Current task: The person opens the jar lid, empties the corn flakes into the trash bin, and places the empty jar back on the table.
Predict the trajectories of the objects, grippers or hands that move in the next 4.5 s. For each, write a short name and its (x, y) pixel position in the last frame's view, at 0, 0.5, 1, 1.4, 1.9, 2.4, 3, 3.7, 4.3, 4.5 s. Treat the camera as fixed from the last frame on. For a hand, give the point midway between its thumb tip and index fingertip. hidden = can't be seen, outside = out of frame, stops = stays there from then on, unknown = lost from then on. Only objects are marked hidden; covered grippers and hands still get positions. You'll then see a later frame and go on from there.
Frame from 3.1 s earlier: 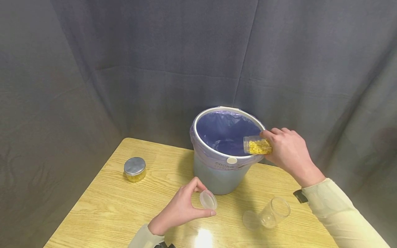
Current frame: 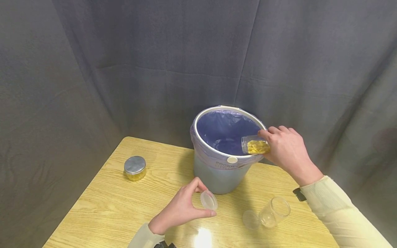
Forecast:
right hand: (261, 142) (261, 143) (262, 143) (262, 143) (264, 140) (265, 136) (264, 134) (258, 132) (262, 130) unknown

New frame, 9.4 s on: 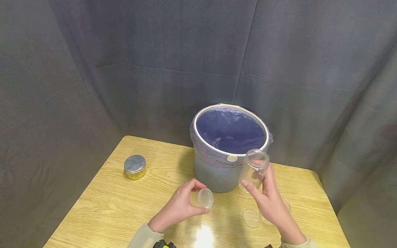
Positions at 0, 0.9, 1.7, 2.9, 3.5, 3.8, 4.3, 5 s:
tall clear plastic jar: (254, 171) (245, 187) (238, 194) (228, 208) stops
small translucent plastic lid: (205, 198) (203, 203) (202, 204) (200, 210) stops
left hand: (207, 195) (205, 200) (205, 200) (202, 205) (201, 207) (201, 206) (196, 192) (185, 186)
right hand: (245, 167) (237, 181) (231, 190) (223, 201) (223, 201) (223, 200) (228, 192) (228, 186)

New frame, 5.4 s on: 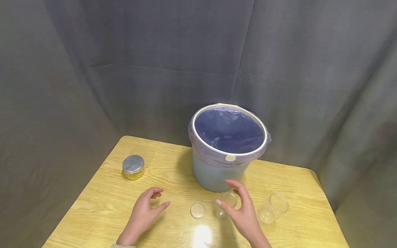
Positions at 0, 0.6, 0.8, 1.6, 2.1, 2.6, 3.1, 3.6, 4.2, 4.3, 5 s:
short jar of corn flakes with silver lid: (133, 167) (133, 167) (133, 167) (133, 167) (134, 167) (142, 169) (149, 170) (162, 171) (179, 180) (181, 182) (194, 193)
left hand: (169, 192) (153, 192) (150, 186) (142, 163) (140, 162) (146, 162) (154, 162) (168, 165) (184, 173) (187, 175) (200, 188)
right hand: (221, 187) (206, 190) (203, 189) (189, 188) (182, 188) (183, 188) (184, 189) (184, 189) (186, 186) (187, 187) (189, 195)

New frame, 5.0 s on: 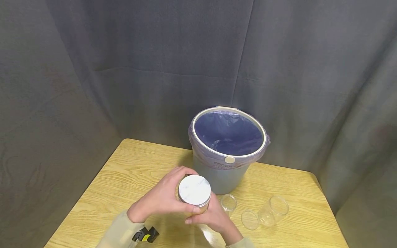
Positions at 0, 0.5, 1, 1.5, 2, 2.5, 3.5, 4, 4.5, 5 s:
short jar of corn flakes with silver lid: (194, 194) (196, 194) (196, 193) (198, 189) (196, 193) (196, 194) (196, 199) (191, 203) stops
left hand: (200, 189) (204, 192) (204, 188) (205, 182) (204, 183) (206, 189) (202, 192) (197, 195) stops
right hand: (189, 197) (191, 195) (190, 193) (196, 186) (193, 191) (193, 194) (194, 198) (189, 201) stops

